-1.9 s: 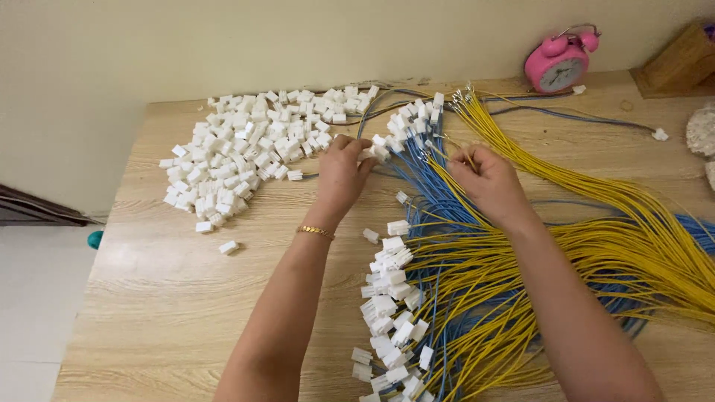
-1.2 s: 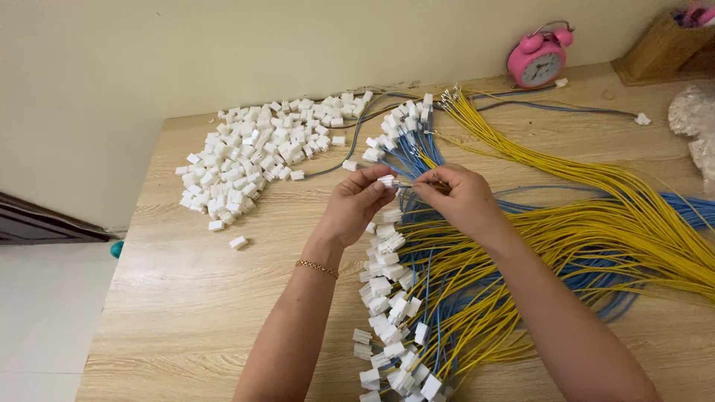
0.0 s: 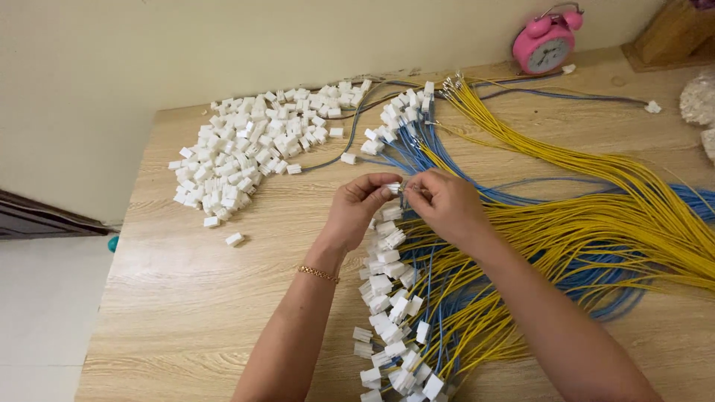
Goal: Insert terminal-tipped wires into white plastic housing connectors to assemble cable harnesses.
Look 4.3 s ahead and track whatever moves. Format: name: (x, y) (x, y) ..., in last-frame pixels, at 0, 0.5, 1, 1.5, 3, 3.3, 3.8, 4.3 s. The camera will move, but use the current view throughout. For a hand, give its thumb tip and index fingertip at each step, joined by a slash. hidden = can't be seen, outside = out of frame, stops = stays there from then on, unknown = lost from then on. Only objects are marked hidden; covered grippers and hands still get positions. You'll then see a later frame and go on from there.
white connector on blue wire: (392, 188) (386, 203) (384, 212) hidden hidden hidden hidden hidden
white connector on blue wire: hidden (371, 148) (376, 144) (393, 165) (408, 179) (407, 185) (392, 209) hidden
small bunch of yellow wires: (433, 162) (435, 159) (432, 152) (435, 156) (439, 161) (440, 160) (429, 158) (439, 139)
left hand: (388, 192)/(397, 180) (378, 202)/(387, 191) (371, 150)/(376, 142) (387, 166)/(397, 157) (402, 177)/(414, 171) (405, 183)/(415, 178) (390, 211)/(397, 207) (343, 161)/(344, 138)
right hand: (407, 192)/(413, 188) (407, 191)/(408, 190) (434, 168)/(437, 168) (432, 171)/(435, 168) (429, 187)/(437, 181) (421, 190)/(430, 187) (425, 163)/(440, 159) (437, 147)/(443, 155)

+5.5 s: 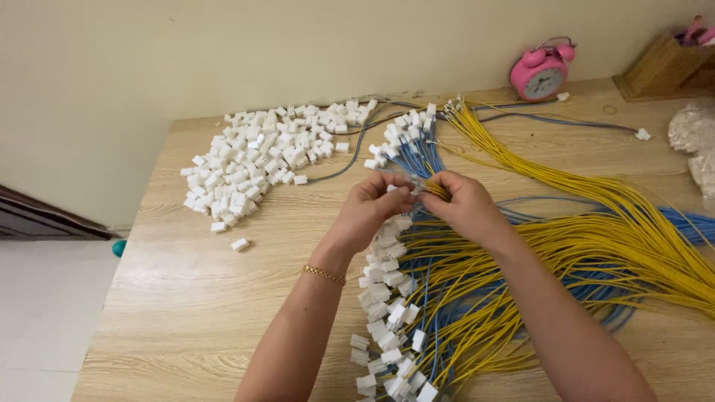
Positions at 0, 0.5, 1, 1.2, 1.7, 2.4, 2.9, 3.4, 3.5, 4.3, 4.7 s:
white connector on blue wire: (393, 190) (400, 187) (396, 187) (398, 187) (392, 181) (399, 186) (405, 196) (383, 211) (382, 220) hidden hidden
white connector on blue wire: hidden hidden hidden hidden (374, 162) (374, 162) (374, 162) (374, 162) (374, 162) (381, 173) (401, 183)
small bunch of yellow wires: (435, 189) (434, 187) (440, 186) (442, 185) (444, 185) (436, 189) (427, 197) (445, 177) (440, 170) (444, 174) (449, 182)
left hand: (402, 190)/(405, 183) (399, 185)/(406, 182) (386, 180)/(395, 171) (388, 181)/(398, 173) (385, 182)/(395, 173) (387, 175)/(401, 179) (402, 187)/(411, 189) (380, 201)/(379, 204) (377, 178)/(371, 186) (379, 178)/(381, 170) (393, 182)/(401, 173)
right hand: (421, 197)/(426, 195) (421, 194)/(422, 194) (423, 192)/(428, 193) (424, 190)/(431, 191) (426, 188)/(432, 192) (424, 195)/(433, 190) (419, 201)/(425, 194) (446, 157)/(443, 166) (443, 157)/(443, 163) (428, 180)/(429, 181) (432, 188)/(434, 187)

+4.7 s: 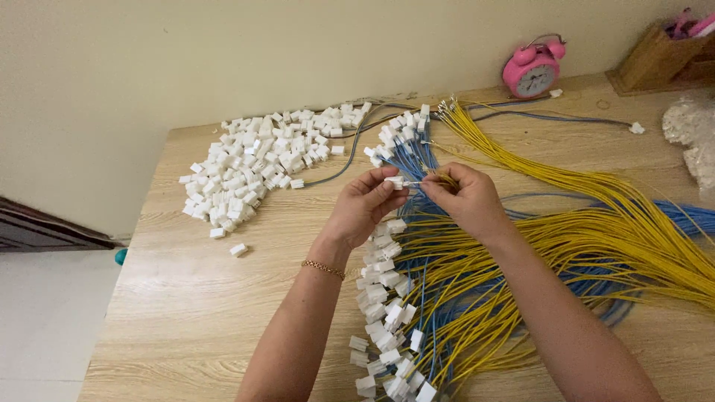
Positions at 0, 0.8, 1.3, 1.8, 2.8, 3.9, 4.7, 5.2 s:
white connector on blue wire: (394, 182) (401, 187) (391, 200) hidden hidden hidden hidden hidden
white connector on blue wire: hidden (378, 159) (378, 159) (375, 158) (386, 178) (401, 189) (402, 192) (389, 209)
small bunch of yellow wires: (441, 180) (430, 191) (415, 201) (440, 165) (439, 179) (424, 187) (421, 190) (444, 159)
left hand: (386, 181)/(394, 173) (392, 187)/(399, 180) (387, 200)/(392, 195) (378, 168)/(381, 157) (383, 178)/(391, 170) (403, 191)/(411, 183) (400, 193)/(407, 185) (374, 163)/(374, 148)
right hand: (425, 186)/(427, 185) (420, 192)/(426, 191) (405, 203)/(408, 201) (433, 168)/(430, 168) (427, 183)/(427, 183) (419, 190)/(426, 190) (416, 192)/(422, 192) (440, 160)/(441, 161)

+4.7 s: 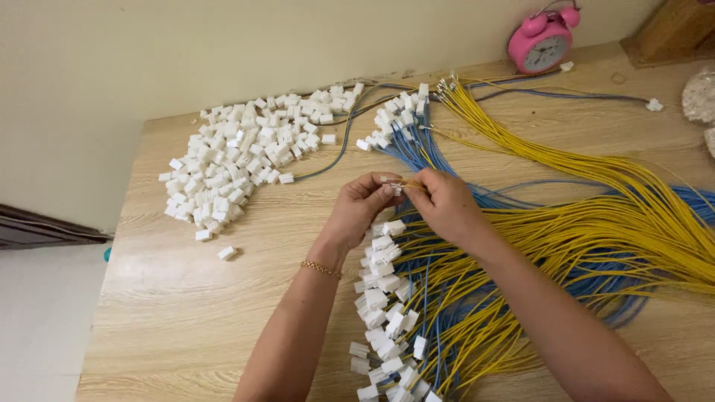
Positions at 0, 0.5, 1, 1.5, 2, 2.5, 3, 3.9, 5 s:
white connector on blue wire: (392, 188) (380, 205) (380, 205) hidden hidden hidden hidden hidden hidden
white connector on blue wire: (363, 144) (363, 142) (367, 149) (388, 178) (395, 176) (391, 176) (395, 179) (381, 208) hidden
white connector on blue wire: hidden hidden hidden hidden hidden hidden (372, 143) (372, 143) (389, 175)
small bunch of yellow wires: (412, 185) (438, 150) (439, 154) (436, 176) (440, 181) (440, 185) (431, 189) (428, 160) (430, 173)
left hand: (390, 188)/(397, 180) (362, 155)/(361, 138) (373, 154)/(376, 147) (386, 174)/(394, 168) (387, 174)/(395, 165) (375, 167)/(391, 159) (388, 177)/(396, 169) (369, 159)/(370, 155) (394, 182)/(397, 169)
right hand: (407, 188)/(414, 188) (432, 151)/(434, 152) (428, 159)/(429, 157) (418, 179)/(418, 177) (418, 179)/(421, 176) (423, 183)/(428, 182) (417, 185)/(424, 186) (419, 175)/(419, 175) (429, 179)/(434, 180)

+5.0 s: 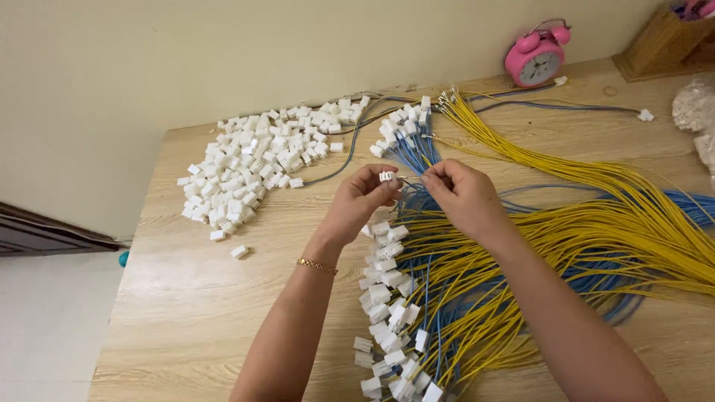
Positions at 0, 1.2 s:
small bunch of yellow wires: (426, 174) (421, 188)
left hand: (392, 184)/(395, 171) (378, 189)/(388, 178)
right hand: (425, 180)/(430, 181) (415, 195)/(422, 188)

